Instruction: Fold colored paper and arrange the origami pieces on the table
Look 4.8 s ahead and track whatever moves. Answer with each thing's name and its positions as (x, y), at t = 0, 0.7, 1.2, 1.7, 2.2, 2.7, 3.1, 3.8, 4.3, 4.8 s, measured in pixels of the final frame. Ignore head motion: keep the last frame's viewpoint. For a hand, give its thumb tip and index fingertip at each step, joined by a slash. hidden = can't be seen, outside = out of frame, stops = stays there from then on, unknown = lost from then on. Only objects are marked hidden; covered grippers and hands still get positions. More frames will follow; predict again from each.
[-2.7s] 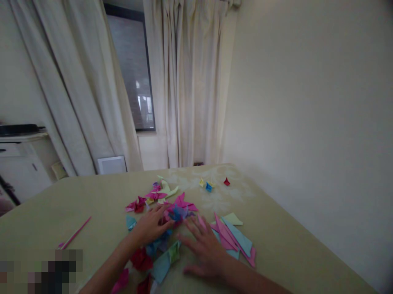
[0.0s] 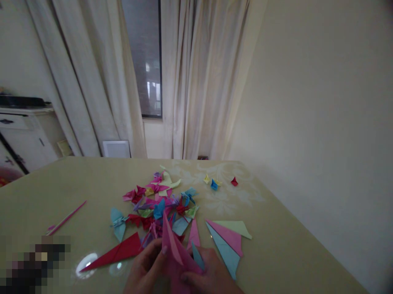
pink paper airplane: (172, 249) (166, 254) (169, 256) (160, 251) (164, 265) (174, 261) (179, 258) hidden hidden hidden
pink paper airplane: (184, 265) (190, 257) (175, 259) (164, 251) (166, 265) (184, 257) hidden hidden hidden hidden
light blue paper airplane: (198, 257) (206, 250) (199, 265) (195, 264) (201, 283) (187, 285) (177, 289) outside (183, 273) (170, 256)
right hand: (182, 278)/(180, 259) (191, 258)/(190, 240) (179, 272)/(187, 271) (182, 270)/(182, 258) (192, 245)/(187, 249) (189, 246)/(185, 240) (185, 250)/(184, 241) (182, 259)/(180, 251) (189, 249)/(190, 251) (225, 236)/(226, 231)

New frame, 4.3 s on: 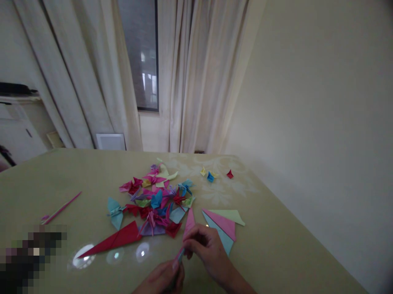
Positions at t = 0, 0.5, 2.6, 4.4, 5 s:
pink paper airplane: (223, 224) (221, 225) (157, 258) hidden hidden
pink paper airplane: (190, 223) (190, 223) (190, 223) (192, 230) (173, 261)
light blue paper airplane: (180, 256) (168, 243) (152, 236) (147, 241) (150, 239)
pale green paper airplane: (231, 216) hidden (226, 216) (154, 281) hidden
left hand: (177, 257)/(177, 283) (168, 244)/(164, 267) (158, 237)/(165, 246) (158, 236)/(158, 247) (160, 236)/(166, 237)
right hand: (186, 235)/(187, 237) (220, 224)/(221, 220) (225, 208)/(225, 207) (194, 244)/(194, 224) (178, 253)/(184, 255)

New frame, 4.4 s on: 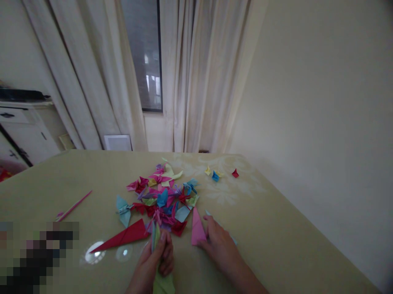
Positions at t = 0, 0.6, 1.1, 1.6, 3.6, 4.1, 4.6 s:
pink paper airplane: (198, 229) (179, 254) (164, 272) hidden hidden hidden hidden
light blue paper airplane: (226, 236) (226, 236) (229, 232) (168, 241) (161, 245) (160, 243) (167, 250)
left hand: (164, 234)/(165, 245) (166, 234)/(172, 235) (162, 231)/(162, 250) (167, 239)/(172, 237) (172, 246)/(172, 246) (169, 235)/(166, 262) (183, 251)/(180, 263)
right hand: (200, 243)/(199, 224) (184, 251)/(190, 253) (238, 236)/(234, 221) (176, 269)/(178, 263) unknown

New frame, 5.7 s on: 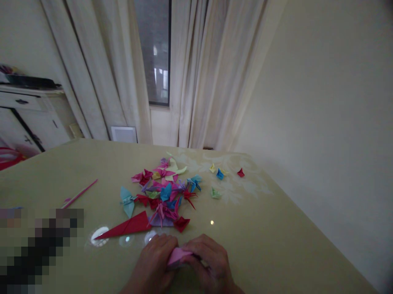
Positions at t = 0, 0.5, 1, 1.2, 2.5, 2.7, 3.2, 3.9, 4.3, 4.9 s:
light blue paper airplane: hidden hidden (162, 275) (174, 255) (206, 286) stops
light pink paper crane: hidden hidden hidden hidden (159, 205) (186, 233) (223, 211) (246, 208) stops
magenta paper crane: hidden hidden hidden hidden hidden hidden hidden (172, 222) (192, 243) (268, 202)
left hand: (176, 256)/(175, 259) (185, 270)/(183, 268) (160, 244)/(163, 271) (169, 232)/(172, 242) (154, 213)/(151, 215) (180, 237)/(176, 243) (164, 223)/(170, 212) (166, 225)/(167, 224) (179, 245)/(185, 244) (181, 232)/(190, 225)
right hand: (183, 261)/(182, 251) (177, 292)/(179, 235) outside/(167, 236) (174, 267)/(174, 253) (192, 243)/(190, 227) (188, 251)/(187, 227) (228, 208)/(225, 208) (221, 212)/(218, 207) (190, 246)/(186, 236) (269, 202)/(269, 204)

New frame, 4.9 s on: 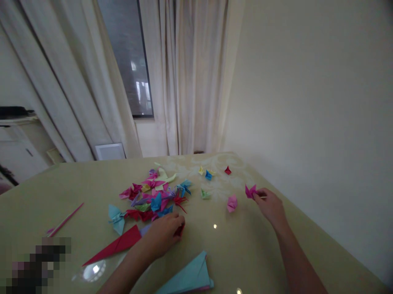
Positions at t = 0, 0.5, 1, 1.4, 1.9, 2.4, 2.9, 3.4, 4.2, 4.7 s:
red paper flower: (181, 229) (192, 224) (216, 183) (219, 174) stops
blue paper flower: hidden hidden hidden hidden (195, 220) (213, 183) (211, 181) stops
red paper crane: (179, 200) (179, 200) (179, 200) (179, 200) (179, 200) (179, 200) (182, 205) (182, 205) (249, 185) (257, 214)
blue paper crane: (156, 203) (156, 203) (156, 203) (156, 203) (156, 203) (156, 203) (156, 203) (156, 203) (154, 207) (174, 205)
left hand: (175, 238)/(183, 229) (186, 223)/(191, 228) (178, 207)/(183, 203) (172, 211)/(176, 211) (196, 212)/(197, 211) (179, 205)/(184, 202) (173, 208)/(178, 203) (177, 205)/(181, 208) (154, 201)/(158, 199) (172, 200)/(175, 197)
right hand: (253, 193)/(253, 195) (228, 198)/(227, 195) (218, 196)/(219, 190) (202, 210)/(201, 211) (194, 222)/(195, 219) (217, 196)/(222, 188) (201, 212)/(201, 213) (198, 215)/(198, 211) (250, 185)/(252, 189) (253, 199)/(254, 205)

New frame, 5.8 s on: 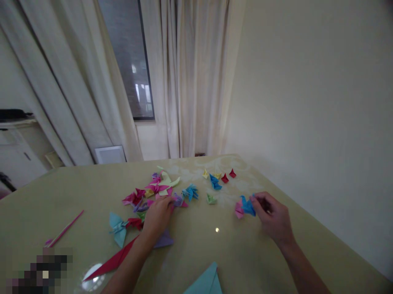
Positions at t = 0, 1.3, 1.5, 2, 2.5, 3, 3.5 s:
purple paper crane: (178, 200) (240, 227) (257, 226) hidden hidden hidden (281, 247)
light blue paper crane: hidden hidden (190, 193) (186, 197) (232, 224) (245, 250) (245, 250)
blue paper crane: (191, 193) (191, 193) (191, 193) (191, 193) (193, 194) (200, 199) (223, 226)
left hand: (170, 204)/(176, 203) (188, 211)/(195, 201) (181, 201)/(188, 189) (189, 191)/(191, 193) (191, 198)/(196, 192) (192, 197)/(196, 196) (214, 208)/(216, 214)
right hand: (250, 198)/(251, 204) (235, 217)/(239, 224) (246, 213)/(257, 223) (235, 206)/(238, 214) (235, 220)/(237, 224) (234, 211)/(238, 219) (226, 222)/(224, 223)

